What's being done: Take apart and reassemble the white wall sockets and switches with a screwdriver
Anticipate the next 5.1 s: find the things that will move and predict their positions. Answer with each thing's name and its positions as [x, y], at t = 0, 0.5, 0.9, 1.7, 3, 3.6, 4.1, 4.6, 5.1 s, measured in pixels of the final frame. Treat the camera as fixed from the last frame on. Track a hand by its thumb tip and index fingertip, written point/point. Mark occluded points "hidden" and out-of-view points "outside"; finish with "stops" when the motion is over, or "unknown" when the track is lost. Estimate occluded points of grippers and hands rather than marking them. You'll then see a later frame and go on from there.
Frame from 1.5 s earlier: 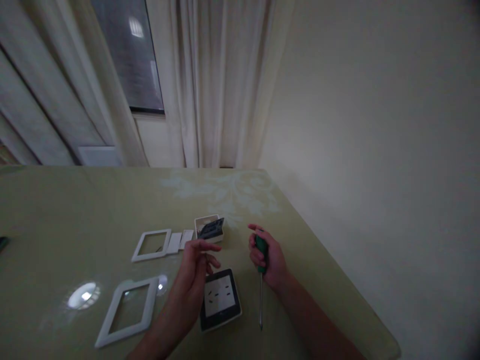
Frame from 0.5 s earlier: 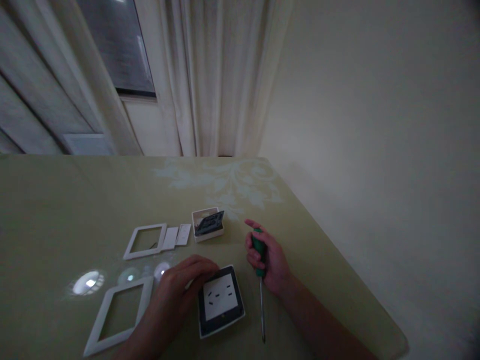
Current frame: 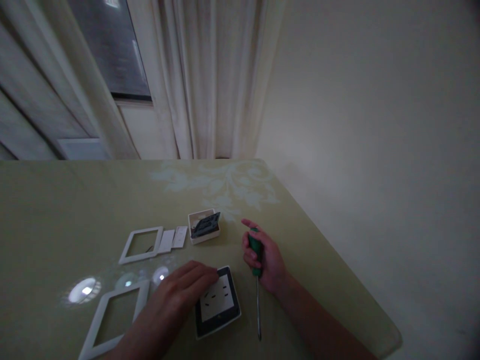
green-handled screwdriver: [257, 271] [256, 271] [256, 270] [270, 267] [231, 259] [221, 270] [219, 258] [219, 248] [223, 249]
wall socket with back box: [217, 302] [217, 302] [217, 302] [222, 310] [220, 327] [225, 311] [226, 295] stops
left hand: [202, 282]/[222, 282] [206, 283]/[225, 282] [207, 279]/[220, 281] [218, 345]/[227, 279] outside/[227, 300] [224, 342]/[231, 288] [228, 318]/[227, 273] [227, 313]/[226, 268] [228, 314]/[226, 269]
right hand: [250, 232]/[244, 223] [249, 232]/[244, 223] [249, 232]/[244, 222] [284, 219]/[281, 236] [234, 222]/[235, 244] [233, 254]/[207, 268] [216, 268]/[200, 235] [217, 252]/[200, 219] [218, 250]/[200, 215]

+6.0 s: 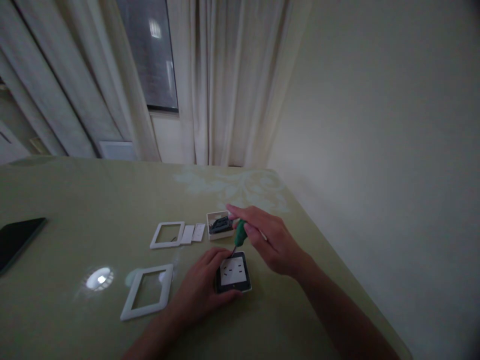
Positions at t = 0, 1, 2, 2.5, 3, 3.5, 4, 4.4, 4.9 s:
right hand: [241, 229]/[227, 207] [234, 229]/[230, 203] [238, 228]/[225, 205] [234, 234]/[225, 212] [236, 231]/[230, 206] [231, 238]/[228, 214] [236, 229]/[229, 209] [235, 230]/[238, 213] [245, 230]/[232, 203]

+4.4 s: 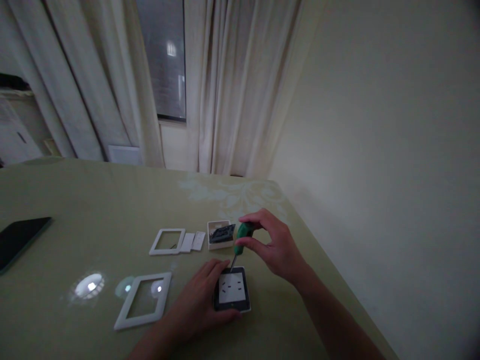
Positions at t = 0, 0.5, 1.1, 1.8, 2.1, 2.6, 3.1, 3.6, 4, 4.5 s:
green-handled screwdriver: [240, 245] [240, 246] [239, 247] [239, 249] [240, 252] [237, 251] [257, 244] [272, 270] [275, 266] [272, 268]
wall socket with back box: [233, 290] [233, 291] [234, 290] [234, 288] [235, 285] [237, 285] [235, 285] [231, 276] [230, 314] [221, 318]
left hand: [232, 312]/[233, 262] [233, 313]/[235, 267] [236, 313]/[236, 271] [236, 310]/[236, 270] [237, 305]/[234, 270] [239, 306]/[235, 269] [231, 315]/[234, 266] [216, 285]/[223, 252] [220, 350]/[234, 283] [148, 315]/[179, 262]
right hand: [236, 240]/[240, 223] [246, 241]/[235, 213] [243, 247]/[230, 215] [227, 249]/[230, 235] [232, 251]/[228, 235] [232, 247]/[231, 223] [260, 231]/[261, 222] [265, 237]/[259, 238] [267, 235]/[263, 236] [263, 236]/[260, 238]

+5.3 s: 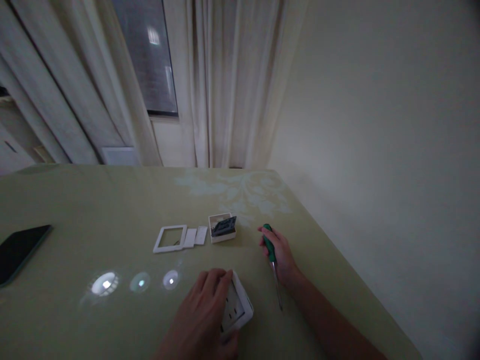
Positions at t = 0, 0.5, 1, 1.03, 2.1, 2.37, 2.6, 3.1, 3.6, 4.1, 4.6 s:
green-handled screwdriver: [272, 257] [273, 257] [289, 243] [292, 242] [280, 252] [274, 259] [274, 262] [274, 276] [269, 274] stops
wall socket with back box: [230, 305] [230, 305] [249, 279] [253, 275] [280, 230] stops
white socket cover frame: [229, 303] [230, 302] [249, 277] [253, 272] [281, 228] stops
dark switch module: [224, 226] [224, 226] [224, 226] [224, 226] [232, 239] [236, 280] [235, 284] [235, 285] [235, 293] stops
white switch back box: [221, 230] [221, 230] [221, 230] [221, 230] [227, 239] [234, 282] [233, 295] stops
left hand: [224, 330]/[236, 276] [229, 325]/[239, 275] [249, 297]/[253, 257] [255, 291]/[257, 254] [232, 249]/[232, 228] [233, 297]/[241, 265] [223, 293]/[239, 273] [217, 294]/[239, 272] [224, 308]/[239, 263] [227, 318]/[236, 268] [224, 317]/[234, 267]
right hand: [262, 228]/[259, 231] [262, 228]/[259, 231] [282, 217]/[278, 220] [287, 215]/[283, 218] [275, 222]/[267, 222] [262, 229]/[253, 232] [259, 231]/[252, 235] [250, 252]/[245, 255] [242, 275]/[240, 266] [240, 276]/[240, 267] [244, 269]/[242, 263]

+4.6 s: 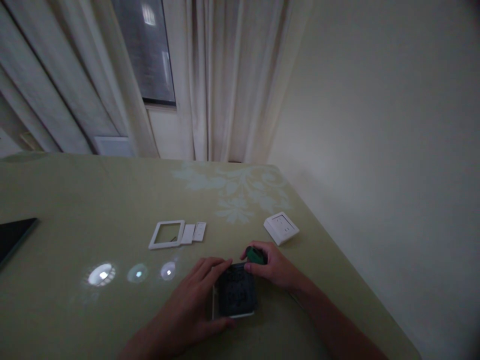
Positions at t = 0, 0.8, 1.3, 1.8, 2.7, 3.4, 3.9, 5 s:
white switch back box: [234, 294] [236, 298] [237, 302] stops
left hand: [222, 315]/[234, 265] [223, 324]/[236, 269] [225, 330]/[238, 269] [229, 303]/[229, 261] [228, 277]/[232, 277] [232, 290]/[230, 260] [231, 323]/[230, 258] [229, 330]/[234, 284]
right hand: [243, 268]/[241, 260] [242, 265]/[242, 255] [242, 284]/[239, 264] [248, 273]/[247, 256] [244, 293]/[243, 261] [244, 271]/[246, 257] [244, 271]/[248, 266] [245, 273]/[245, 269]

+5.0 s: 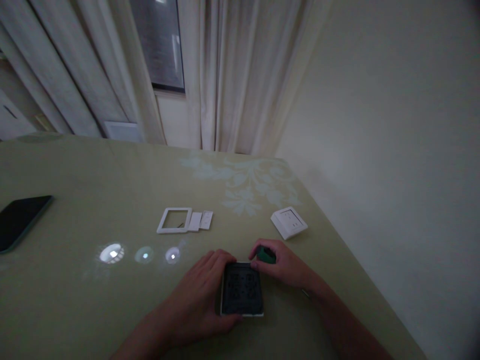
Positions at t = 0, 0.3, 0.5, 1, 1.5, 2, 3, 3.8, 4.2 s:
green-handled screwdriver: [279, 267] [279, 267] [283, 268] [283, 269] [290, 258] [288, 222] [324, 233] [280, 224] [282, 226]
left hand: [233, 317]/[239, 273] [234, 321]/[242, 271] [235, 317]/[243, 272] [231, 318]/[242, 273] [234, 311]/[236, 257] unknown
right hand: [250, 265]/[251, 260] [250, 271]/[251, 262] [255, 282]/[251, 263] [259, 291]/[251, 263] [261, 256]/[261, 248] [258, 205]/[260, 204] [285, 213]/[290, 213] [251, 211]/[257, 213] [252, 217]/[259, 213]

